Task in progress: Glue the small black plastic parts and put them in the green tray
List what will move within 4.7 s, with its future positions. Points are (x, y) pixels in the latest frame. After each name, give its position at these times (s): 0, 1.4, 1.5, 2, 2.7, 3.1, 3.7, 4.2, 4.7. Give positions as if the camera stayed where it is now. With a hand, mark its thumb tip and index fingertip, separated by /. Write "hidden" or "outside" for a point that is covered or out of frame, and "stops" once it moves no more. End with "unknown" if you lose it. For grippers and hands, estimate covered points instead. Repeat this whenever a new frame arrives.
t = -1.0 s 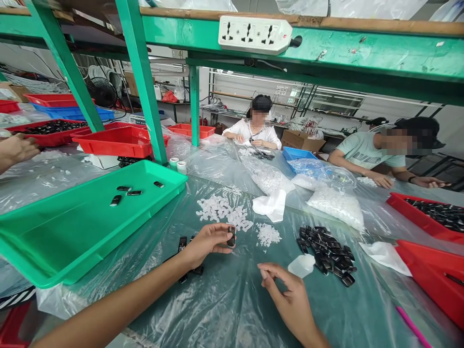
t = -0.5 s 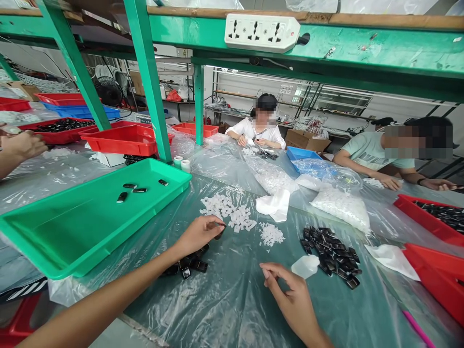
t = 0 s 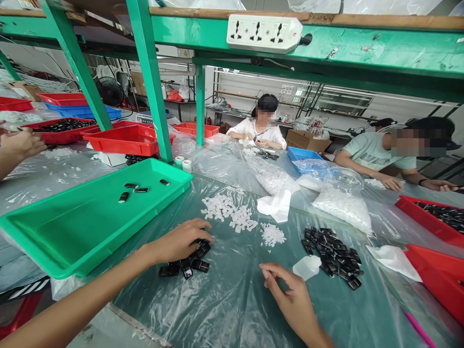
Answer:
small black plastic part: (200, 242) (199, 227) stops
small black plastic part: hidden (253, 231) (252, 231) (250, 233) (252, 238) (254, 253) (254, 262) stops
translucent glue bottle: (307, 268) (307, 268) (307, 268) (306, 265) (299, 254) (306, 252) (297, 256) (285, 261) (287, 266)
left hand: (197, 243)/(214, 242) (247, 228)/(254, 226) (248, 228)/(253, 226) (248, 234)/(250, 227) (252, 246)/(257, 233) (259, 259)/(260, 254) (258, 268)/(262, 264) (261, 273)/(264, 260) (262, 273)/(265, 263)
right hand: (266, 275)/(259, 268) (330, 254)/(337, 236) (326, 257)/(332, 234) (303, 273)/(299, 259) (295, 260)/(290, 244) (314, 259)/(301, 244) (307, 254)/(297, 255) (294, 254)/(282, 257) (288, 262)/(282, 260)

